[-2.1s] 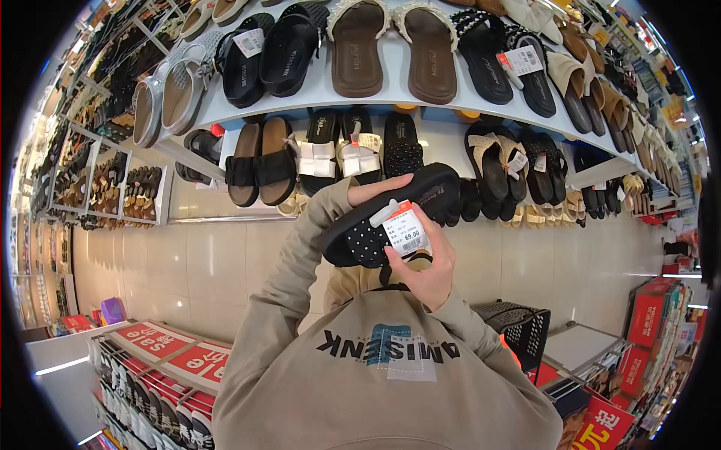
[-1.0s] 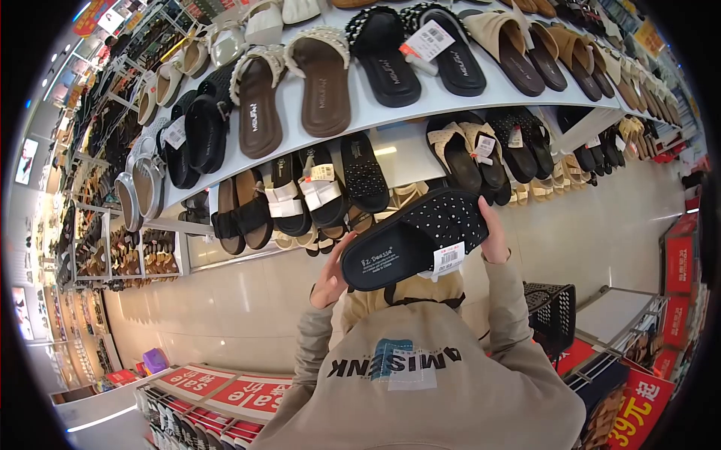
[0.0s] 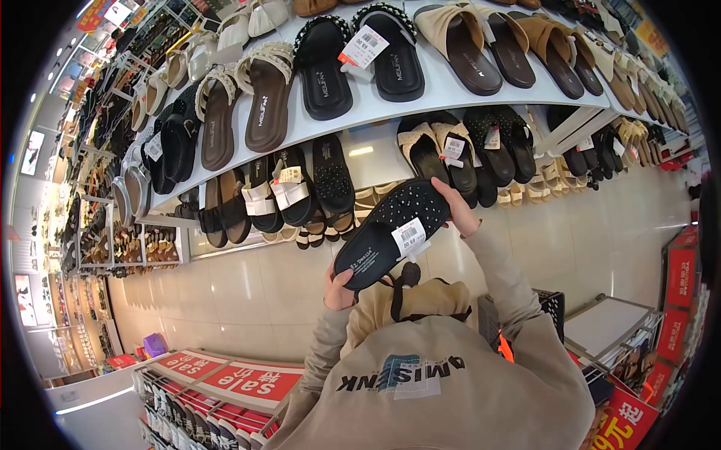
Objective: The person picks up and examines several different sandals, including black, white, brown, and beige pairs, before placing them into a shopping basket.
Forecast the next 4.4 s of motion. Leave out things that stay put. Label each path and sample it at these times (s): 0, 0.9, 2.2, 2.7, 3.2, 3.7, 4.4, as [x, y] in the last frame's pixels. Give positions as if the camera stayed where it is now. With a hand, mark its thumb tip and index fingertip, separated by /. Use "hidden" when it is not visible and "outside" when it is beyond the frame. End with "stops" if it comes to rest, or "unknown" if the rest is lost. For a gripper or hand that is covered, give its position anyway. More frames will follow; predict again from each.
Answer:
black studded slide sandal with price tag: [392, 233] [370, 191] [365, 164] [365, 177] [368, 176] [363, 174] [344, 174]
black studded slide sandal: [332, 174] [332, 174] [332, 174] [332, 174] [328, 171] [336, 229] [367, 256]
left hand: [353, 273]/[355, 247] [378, 227]/[365, 214] [392, 160]/[382, 164] [348, 205]/[336, 200] [348, 201]/[352, 182] [363, 264]/[343, 239] [368, 306]/[366, 263]
right hand: [439, 180]/[430, 202] [396, 226]/[385, 234] [404, 227]/[393, 229] [391, 216]/[395, 209] [395, 212]/[403, 199] [378, 207]/[389, 181] [396, 248]/[385, 228]

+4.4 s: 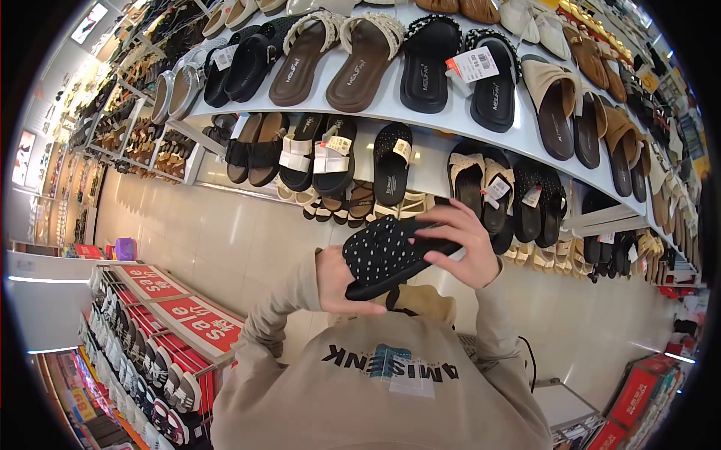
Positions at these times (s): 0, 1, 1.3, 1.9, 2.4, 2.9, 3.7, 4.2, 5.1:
black studded slide sandal: [400, 252] [396, 268] [389, 271] [423, 232] [429, 184] [419, 182] [422, 187] [417, 171] [417, 171]
white-strap black slide sandal with price tag: [333, 155] [333, 155] [333, 155] [333, 155] [333, 155] [333, 155] [333, 155] [333, 155] [315, 156]
left hand: [384, 299]/[401, 257] [361, 261]/[373, 269] [383, 245]/[370, 267] [352, 196]/[367, 196] [343, 242]/[358, 244] [320, 205]/[335, 206] [404, 167]/[402, 160] [385, 204]/[390, 188] [251, 221]/[251, 217]
right hand: [432, 255]/[430, 233] [451, 300]/[430, 273] [419, 308]/[413, 277] [429, 270]/[436, 251] [408, 203]/[420, 185] [409, 182]/[424, 173] [418, 203]/[428, 183] [444, 217]/[446, 215] [304, 151]/[316, 145]

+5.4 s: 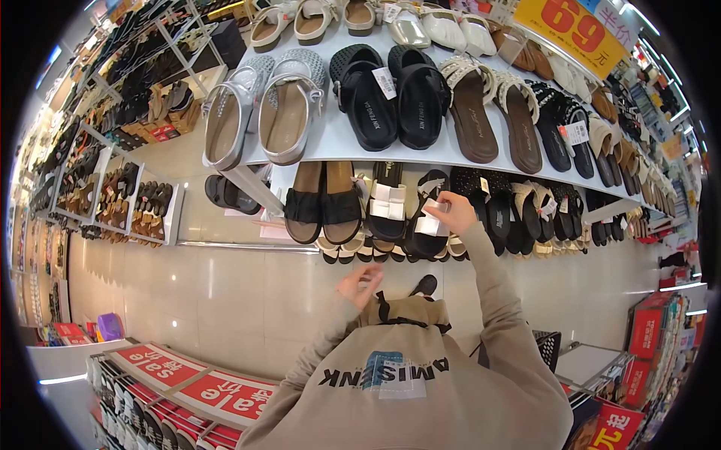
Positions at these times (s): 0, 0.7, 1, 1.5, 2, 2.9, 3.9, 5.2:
white-strap black slide sandal with price tag: [429, 217] [368, 237] [355, 246] [374, 259] [362, 253] [357, 271] [441, 250] [390, 204]
white-strap black slide sandal: [386, 202] [386, 202] [386, 202] [386, 202] [386, 202] [386, 202] [390, 203] [376, 284]
left hand: [386, 282]/[381, 264] [322, 249]/[365, 218] [315, 238]/[367, 217] [339, 247]/[388, 235] [326, 264]/[370, 241] [305, 237]/[341, 224] [392, 230]/[387, 227] [321, 295]/[331, 276]
right hand: [432, 210]/[446, 208] [438, 303]/[420, 265] [436, 286]/[443, 258] [384, 305]/[392, 274] [396, 306]/[402, 275] [395, 323]/[404, 290] [457, 282]/[452, 281] [460, 251]/[424, 249]

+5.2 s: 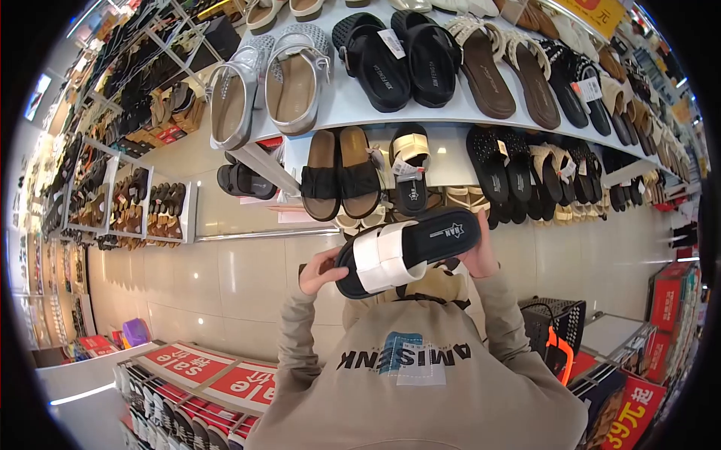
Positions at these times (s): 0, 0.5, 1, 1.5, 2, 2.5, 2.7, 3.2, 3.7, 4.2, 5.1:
white-strap black slide sandal: [403, 252] [394, 247] [401, 242] [474, 179] [450, 178] [449, 167] stops
brown slide sandal with black strap and price tag: [357, 172] [357, 172] [357, 172] [357, 172] [357, 172] [355, 175] [357, 195] [334, 224] [341, 229] [340, 237] [374, 250]
left hand: [346, 270]/[355, 249] [333, 224]/[345, 213] [346, 211]/[353, 198] [368, 246]/[382, 246] [352, 245]/[362, 237] [363, 210]/[359, 206] [360, 227]/[358, 220] [343, 266]/[345, 250] [335, 266]/[338, 249] [333, 271]/[335, 253] [321, 259]/[321, 242]
right hand: [487, 212]/[449, 213] [458, 264]/[448, 239] [464, 264]/[450, 241] [499, 216]/[481, 203] [470, 208]/[454, 203] [448, 229]/[431, 226] [426, 237]/[410, 239] [386, 243]/[395, 210] [382, 248]/[396, 225] [373, 246]/[372, 242] [436, 211]/[432, 211]

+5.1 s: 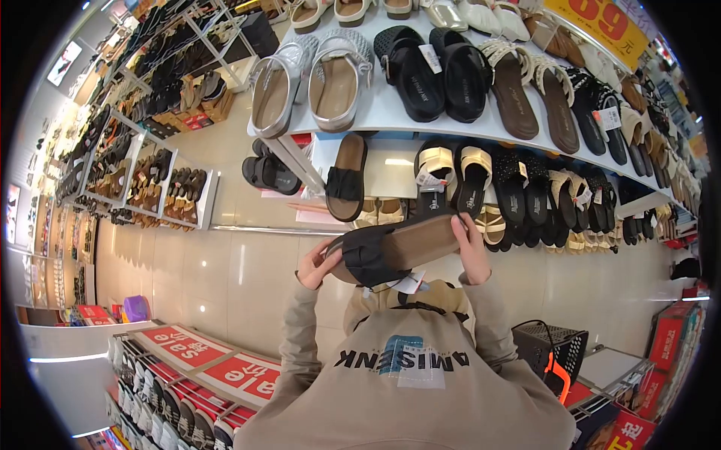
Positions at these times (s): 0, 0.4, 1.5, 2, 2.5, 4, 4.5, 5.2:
brown slide sandal with black strap and price tag: [397, 247] [401, 250] [402, 204] [359, 181] [350, 174] [351, 174] [361, 179] [361, 179]
brown slide sandal with black strap: [346, 178] [346, 178] [345, 185] [320, 268] [337, 251] [401, 212] [400, 202] [396, 181]
left hand: [341, 255]/[342, 239] [345, 226]/[351, 222] [348, 220]/[348, 215] [313, 310]/[312, 300] [309, 297]/[317, 285] [353, 186]/[353, 181] [392, 250]/[380, 232] [397, 238]/[389, 222]
right hand: [456, 221]/[452, 221] [464, 246]/[454, 243] [436, 235]/[436, 229] [374, 204]/[370, 201] [369, 221]/[364, 222] [428, 254]/[421, 248] [395, 212]/[382, 221] [404, 233]/[398, 229]

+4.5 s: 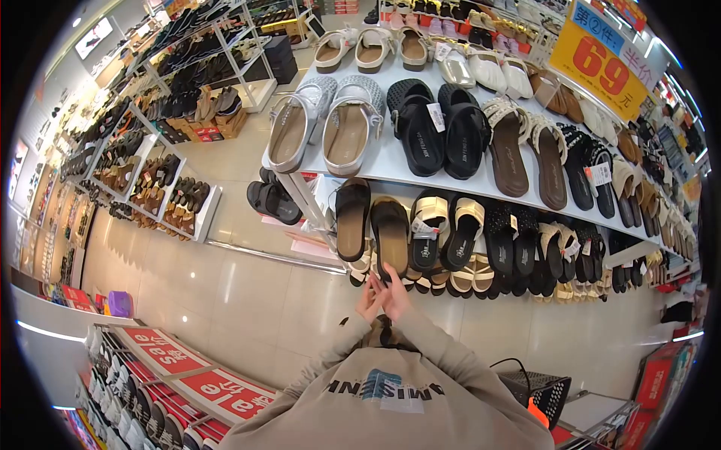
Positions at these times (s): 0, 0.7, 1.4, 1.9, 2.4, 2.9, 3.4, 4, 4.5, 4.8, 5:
brown slide sandal with black strap: [390, 238] [387, 217] stops
black shopping basket with orange handle: [535, 397] [535, 397] [535, 397] [535, 397] [535, 397] [535, 397] [535, 397] [535, 397] [583, 412] [589, 405] [599, 396]
left hand: [378, 283]/[369, 266] [384, 273]/[378, 257] [416, 308]/[414, 296] [490, 348]/[485, 336] [554, 399]/[552, 394] [559, 396]/[558, 392] [573, 347]/[572, 346] [584, 392]/[581, 389] [557, 432]/[561, 422] [560, 420]/[567, 409] [573, 410]/[577, 398]
right hand: [384, 248]/[371, 255] [391, 269]/[386, 264] [421, 290]/[408, 291] [501, 331]/[484, 324] [559, 387]/[549, 378] [550, 386]/[542, 377] [568, 402]/[564, 398] [565, 438]/[568, 442] [544, 438]/[553, 438] [559, 428]/[565, 430] [570, 419]/[575, 419]

